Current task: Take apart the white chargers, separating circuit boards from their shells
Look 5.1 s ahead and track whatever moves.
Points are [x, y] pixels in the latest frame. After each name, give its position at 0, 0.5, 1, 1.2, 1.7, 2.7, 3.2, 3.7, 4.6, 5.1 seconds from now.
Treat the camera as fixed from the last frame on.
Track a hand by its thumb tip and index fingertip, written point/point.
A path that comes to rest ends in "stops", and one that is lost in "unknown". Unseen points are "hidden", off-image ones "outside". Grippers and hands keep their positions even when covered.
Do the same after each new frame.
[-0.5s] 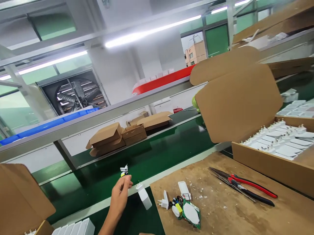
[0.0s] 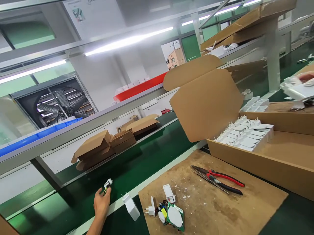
circuit board with white plug cap: [107, 187] outside outside outside outside outside outside outside stops
left hand: [108, 186]/[105, 187] outside outside outside outside outside/[100, 229] outside/[92, 232] outside/[94, 232] stops

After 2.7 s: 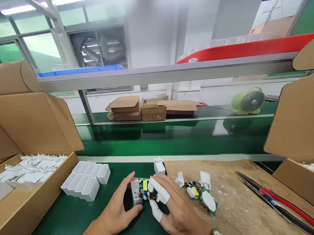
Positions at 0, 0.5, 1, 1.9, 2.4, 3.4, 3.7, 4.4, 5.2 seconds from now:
circuit board with white plug cap: [148, 190] [144, 192] [143, 193] [143, 193] [143, 193] [144, 200] [139, 191] [142, 189] [143, 189]
white charger shell: [136, 193] [133, 192] [133, 193] [133, 194] [133, 194] [135, 197] [141, 198] stops
left hand: [136, 204]/[133, 174] [131, 199]/[134, 174] [132, 202]/[135, 175] [132, 202]/[136, 175] [131, 202]/[136, 175] [139, 205]/[138, 177] [136, 201]/[136, 175] [138, 191]/[141, 178] [126, 182]/[131, 169]
right hand: [159, 197]/[151, 179] [159, 202]/[148, 185] [158, 204]/[147, 187] [158, 201]/[147, 185] [158, 201]/[146, 185] [150, 205]/[143, 188] [156, 197]/[147, 184] [161, 212]/[147, 200] [153, 200]/[144, 199]

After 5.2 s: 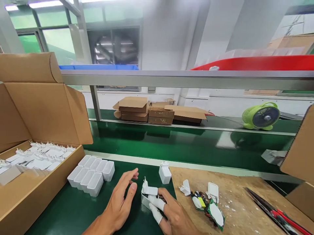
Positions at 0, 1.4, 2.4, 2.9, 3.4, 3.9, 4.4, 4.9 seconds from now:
white charger: [165, 174] [165, 174] [165, 174] [165, 174] [165, 174] [166, 175] [168, 170] [174, 175]
circuit board with white plug cap: [150, 192] [147, 188] [143, 189] [147, 193] hidden hidden hidden hidden
white charger shell: [148, 202] [149, 199] [146, 199] [151, 202] [156, 187] [160, 176] [162, 170] [164, 173]
left hand: [133, 182]/[138, 169] [148, 209]/[147, 180] [140, 208]/[149, 190] [141, 210]/[152, 196] unknown
right hand: [159, 205]/[149, 202] [153, 204]/[147, 195] [153, 214]/[151, 210] [150, 212]/[151, 206] unknown

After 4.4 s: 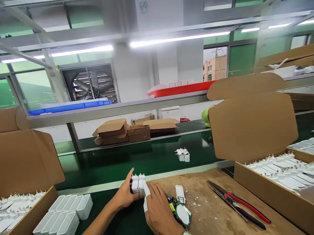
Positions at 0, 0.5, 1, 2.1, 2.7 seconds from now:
right hand: [149, 206]/[142, 191] [137, 207]/[123, 197] unknown

